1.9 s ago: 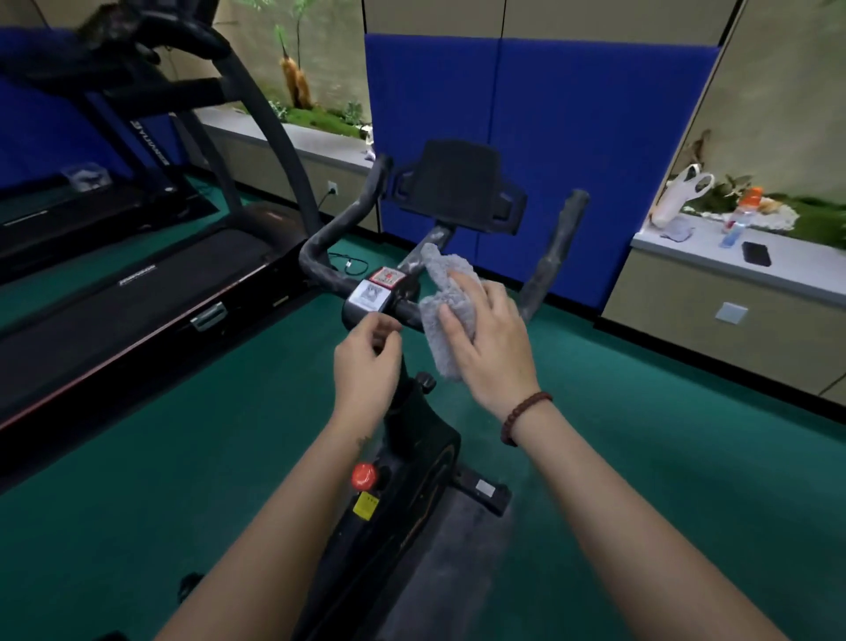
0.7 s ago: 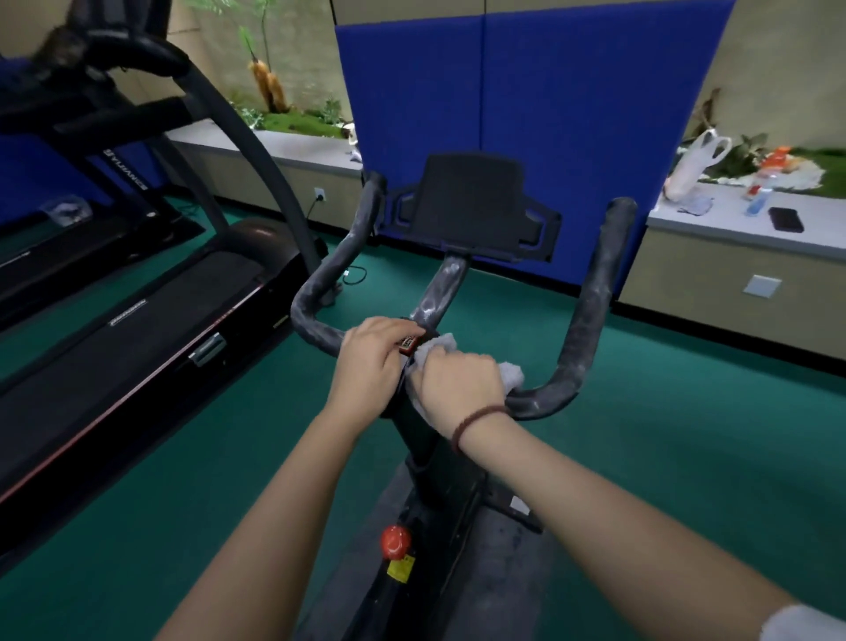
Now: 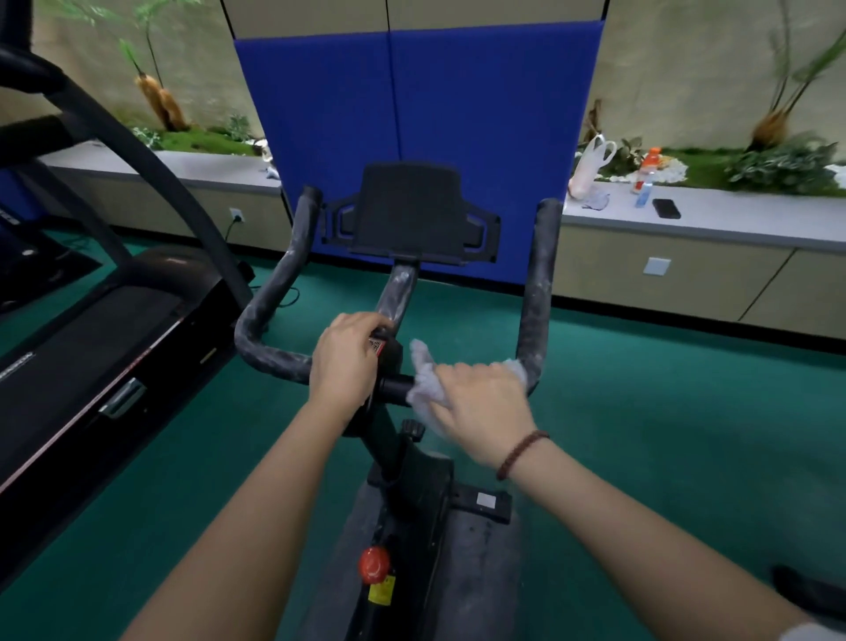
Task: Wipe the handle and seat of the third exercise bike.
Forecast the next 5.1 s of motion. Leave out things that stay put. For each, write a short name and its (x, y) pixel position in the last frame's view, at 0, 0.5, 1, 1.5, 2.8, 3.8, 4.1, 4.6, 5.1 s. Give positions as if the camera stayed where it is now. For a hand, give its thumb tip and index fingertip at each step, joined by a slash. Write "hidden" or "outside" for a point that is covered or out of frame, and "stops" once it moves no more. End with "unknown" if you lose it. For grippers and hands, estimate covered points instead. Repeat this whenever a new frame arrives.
gray cleaning cloth: (443, 387) (432, 373) (508, 371) (500, 375) (546, 246) (534, 276) (518, 354) (534, 260) (523, 305)
left hand: (360, 345)/(387, 324) (357, 342)/(380, 327) (350, 343)/(381, 327) (366, 336)/(386, 320) (377, 306)/(380, 303) (381, 305)/(381, 311) stops
right hand: (420, 387)/(441, 386) (377, 386)/(408, 392) (493, 383)/(497, 380) (488, 383)/(481, 374) (555, 206)/(544, 238) (516, 291)/(515, 309) (495, 379)/(491, 383) (516, 264)/(526, 272) (510, 313)/(509, 329)

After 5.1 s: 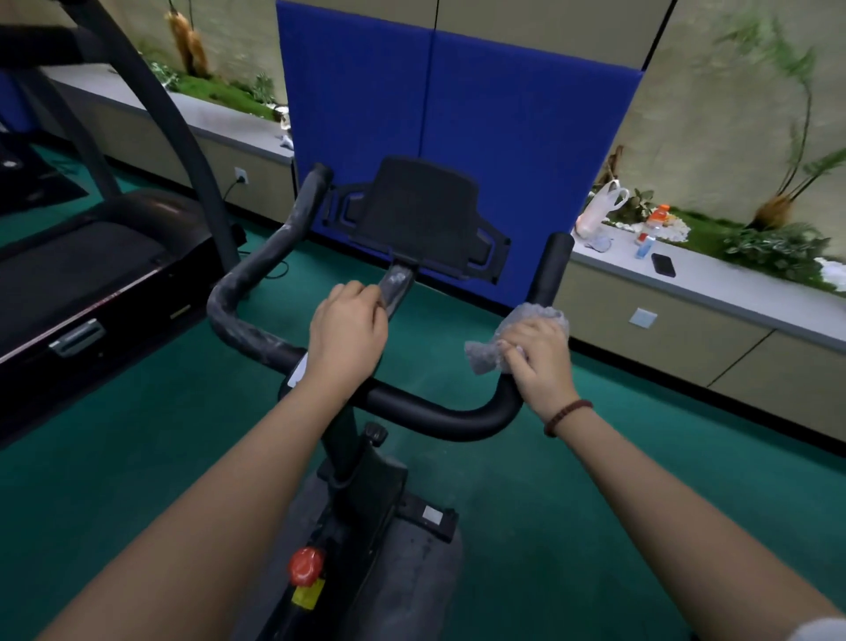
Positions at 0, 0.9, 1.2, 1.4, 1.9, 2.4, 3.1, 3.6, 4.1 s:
gray cleaning cloth: (516, 333) (400, 375) (397, 318) (390, 304) (389, 303) (389, 311) (381, 316) (381, 315) (387, 311)
left hand: (371, 302)/(372, 308) (308, 322)/(327, 318) (307, 320)/(321, 295) (312, 308)/(307, 283) (309, 308)/(300, 284) (296, 313)/(297, 289) (293, 307)/(300, 292) (294, 305)/(303, 295) (295, 310)/(303, 299)
right hand: (501, 339)/(496, 355) (372, 419)/(353, 407) (398, 303)/(378, 280) (363, 329)/(322, 313) (366, 333)/(325, 308) (346, 315)/(340, 325) (353, 285)/(362, 300) (357, 282)/(360, 291) (337, 304)/(342, 319)

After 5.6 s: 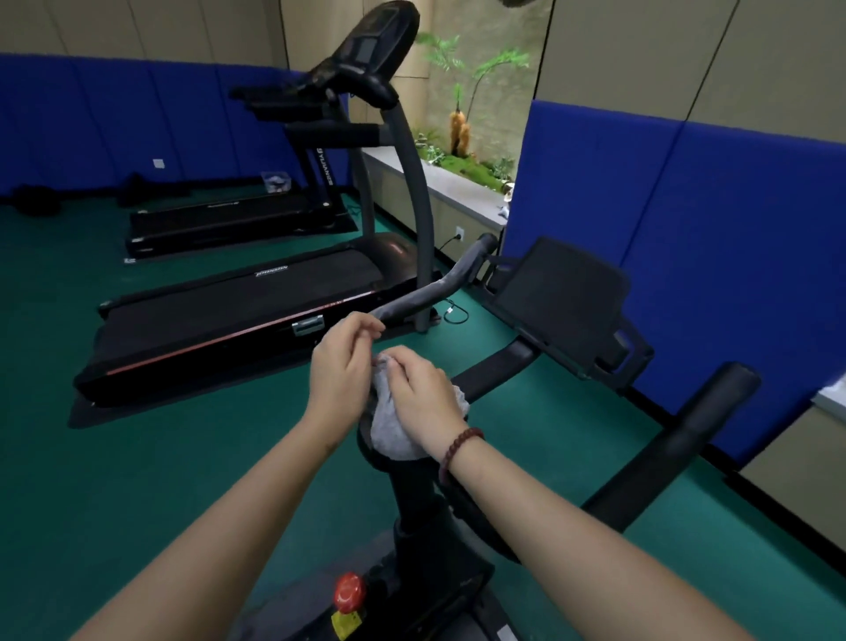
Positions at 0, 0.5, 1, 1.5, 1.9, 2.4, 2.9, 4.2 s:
gray cleaning cloth: (399, 416) (377, 392) (378, 368) (371, 402) (382, 362) (381, 371) (370, 331) (419, 296)
left hand: (362, 330)/(383, 331) (385, 347)/(397, 311) (380, 383)/(405, 384) (418, 364)/(406, 383) (410, 335)/(388, 354) (408, 354)/(416, 355) (377, 326)/(360, 302) (436, 298)/(432, 293)
right hand: (386, 356)/(373, 360) (383, 320)/(381, 311) (463, 309)/(457, 296) (455, 302)/(443, 300) (456, 305)/(443, 303) (452, 306)/(438, 306) (450, 308)/(437, 309) (463, 297)/(444, 300)

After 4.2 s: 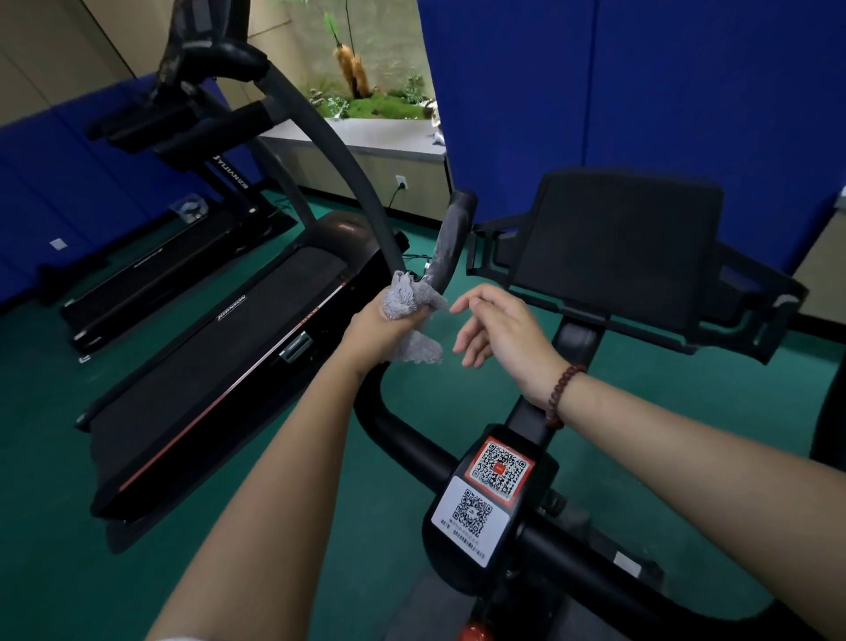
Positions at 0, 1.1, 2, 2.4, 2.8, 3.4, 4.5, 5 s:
gray cleaning cloth: (412, 312) (446, 245) (430, 247) (430, 167) (471, 200) (438, 276) (340, 333) (451, 258)
left hand: (436, 309)/(424, 298) (459, 251)/(430, 237) (445, 228)/(457, 256) (450, 162)/(437, 151) (489, 211)/(497, 205) (431, 294)/(453, 245) (350, 336)/(325, 307) (441, 272)/(437, 214)
right hand: (472, 297)/(452, 313) (479, 291)/(462, 300) (475, 295)/(459, 302) (475, 296)/(459, 304) (472, 298)/(458, 307) (476, 297)/(458, 309) (474, 303)/(457, 318) (487, 293)/(468, 301)

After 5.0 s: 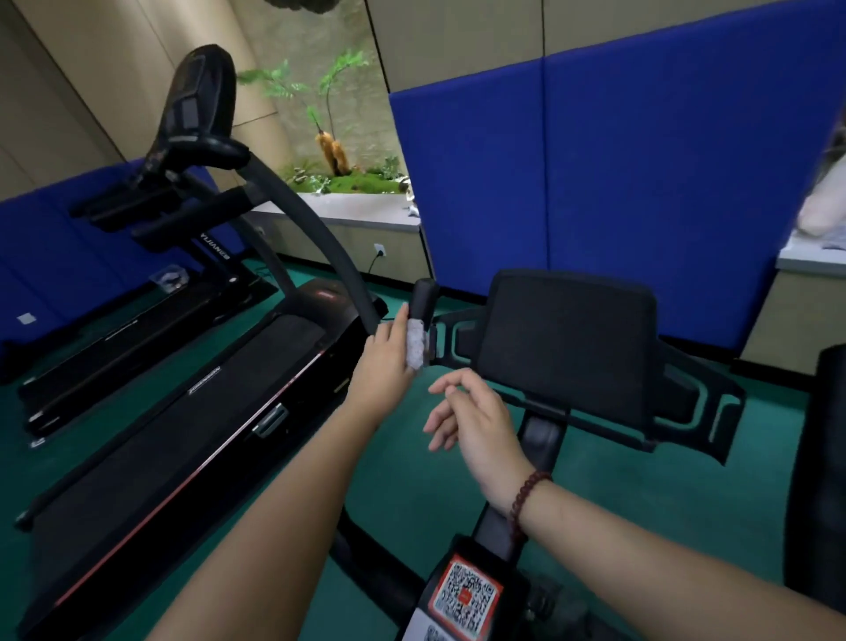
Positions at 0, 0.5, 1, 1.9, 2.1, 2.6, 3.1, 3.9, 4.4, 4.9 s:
gray cleaning cloth: (416, 344) (446, 273) (429, 281) (370, 541) (389, 589) outside hidden outside outside hidden
left hand: (407, 358)/(401, 301) (458, 277)/(452, 255) (440, 269)/(427, 279) (357, 576)/(375, 511) (399, 604)/(401, 559) outside unknown
right hand: (449, 388)/(429, 399) (447, 389)/(428, 398) (445, 392)/(427, 405) (448, 417)/(432, 440) (440, 462)/(422, 485) outside unknown

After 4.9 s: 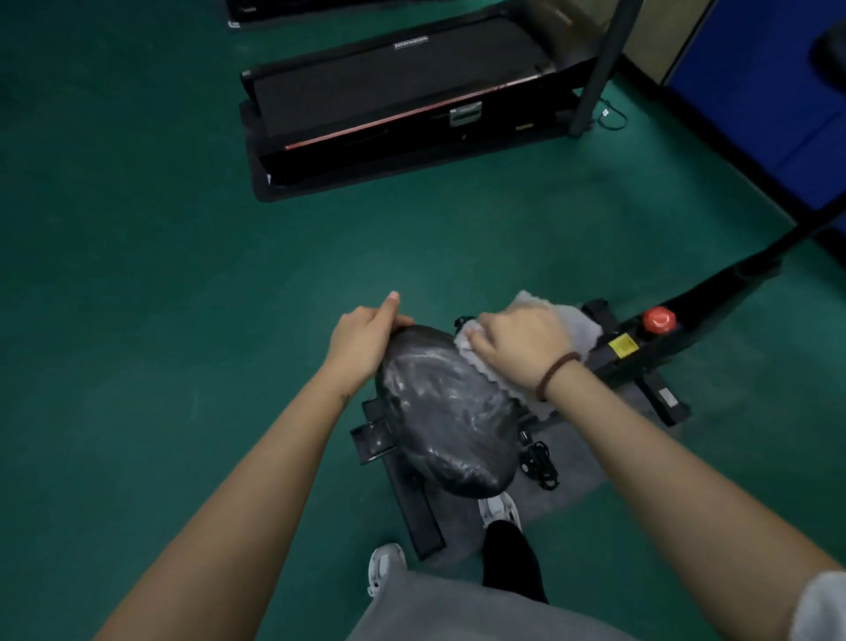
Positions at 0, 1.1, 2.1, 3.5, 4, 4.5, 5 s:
gray cleaning cloth: (526, 346) (428, 340) (446, 423) (557, 555) (535, 405) (542, 300) (505, 466)
left hand: (394, 291)/(416, 323) (460, 320)/(434, 321) (492, 396)/(426, 378) (560, 511)/(555, 547) (547, 389)/(549, 356) (461, 377)/(457, 355) (452, 326)/(465, 328)
right hand: (470, 311)/(485, 328) (497, 305)/(500, 312) (495, 303)/(502, 323) (511, 327)/(495, 337) (520, 382)/(485, 398) (540, 322)/(545, 307) (490, 475)/(499, 428)

